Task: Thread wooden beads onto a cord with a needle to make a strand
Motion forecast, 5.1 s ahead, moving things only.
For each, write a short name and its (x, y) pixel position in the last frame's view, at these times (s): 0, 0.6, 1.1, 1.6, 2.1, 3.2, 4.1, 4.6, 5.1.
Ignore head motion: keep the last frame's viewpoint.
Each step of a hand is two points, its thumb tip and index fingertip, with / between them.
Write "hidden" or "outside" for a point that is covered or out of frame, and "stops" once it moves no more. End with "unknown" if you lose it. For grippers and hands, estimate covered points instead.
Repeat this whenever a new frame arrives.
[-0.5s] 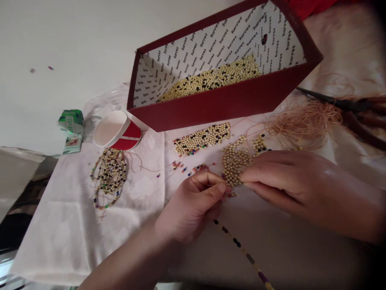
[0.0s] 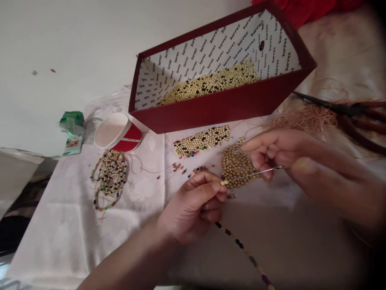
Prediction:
multicolored bead strand on cord: (239, 244) (242, 250) (241, 251) (243, 252) (242, 254) (243, 256) (241, 249) (240, 255) (242, 257)
metal beading needle: (264, 171) (264, 170) (264, 171) (260, 174) (264, 182) (265, 189) (267, 180) stops
left hand: (226, 183)/(221, 190) (232, 184)/(236, 193) (233, 187)/(237, 190) (231, 184)/(230, 195) (232, 187)/(228, 199) (232, 191)/(228, 202) (221, 180)/(230, 196) (227, 185)/(225, 201) (230, 185)/(234, 200)
right hand: (276, 162)/(250, 152) (241, 176)/(242, 188) (241, 176)/(244, 189) (237, 180)/(243, 193) (237, 185)/(242, 200) (236, 190)/(242, 206) (239, 183)/(248, 203) (241, 181)/(246, 197) (237, 185)/(245, 201)

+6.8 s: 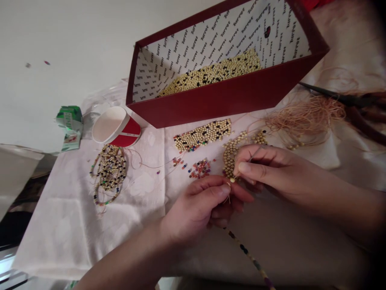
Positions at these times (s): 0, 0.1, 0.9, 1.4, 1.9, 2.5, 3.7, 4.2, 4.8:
metal beading needle: (253, 155) (252, 156) (254, 160) (261, 162) (259, 165) (253, 162) (267, 179) (269, 180) (265, 169)
left hand: (231, 185)/(249, 201) (232, 185)/(249, 201) (234, 190)/(241, 203) (235, 194)/(244, 196) (228, 176)/(248, 197) (244, 194)/(253, 200) (236, 189)/(236, 198) (233, 188)/(238, 191) (241, 193)/(242, 198)
right hand: (232, 165)/(247, 183) (231, 168)/(247, 184) (232, 172)/(254, 185) (240, 175)/(253, 192) (237, 177)/(250, 195) (232, 175)/(253, 190) (238, 188)/(249, 202) (245, 185)/(259, 203) (245, 176)/(260, 195)

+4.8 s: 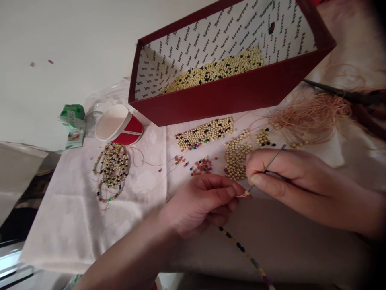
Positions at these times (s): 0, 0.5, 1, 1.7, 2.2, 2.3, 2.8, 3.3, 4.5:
multicolored bead strand on cord: (241, 247) (240, 248) (242, 250) (241, 255) (242, 255) (242, 254) (243, 255) (244, 255) (247, 254)
metal beading needle: (268, 166) (265, 167) (262, 167) (263, 170) (266, 171) (267, 171) (268, 172) (269, 171) (271, 150)
left hand: (243, 190)/(244, 196) (243, 188)/(247, 198) (247, 186)/(240, 198) (252, 194)/(238, 199) (251, 196)/(245, 204) (250, 195)/(244, 204) (241, 186)/(245, 204) (246, 192)/(250, 207) (234, 195)/(234, 195)
right hand: (248, 173)/(262, 192) (244, 175)/(263, 193) (240, 179)/(255, 194) (239, 182)/(259, 199) (240, 183)/(256, 202) (241, 183)/(256, 203) (243, 183)/(256, 203) (243, 183)/(257, 205) (250, 154)/(254, 177)

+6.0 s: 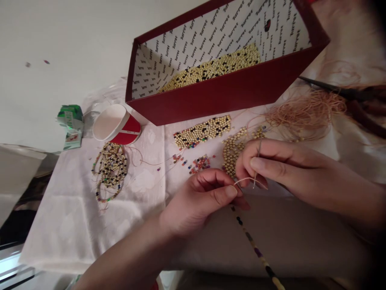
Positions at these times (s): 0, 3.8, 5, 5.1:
multicolored bead strand on cord: (252, 243) (225, 175) (216, 183) (216, 183)
metal beading needle: (258, 159) (262, 138) hidden hidden
left hand: (240, 190)/(237, 195) (222, 205)/(225, 206) (179, 150)/(178, 152) (177, 149)/(176, 152)
right hand: (243, 160)/(245, 181) (246, 145)/(263, 164) (239, 153)/(250, 163) (241, 149)/(252, 162)

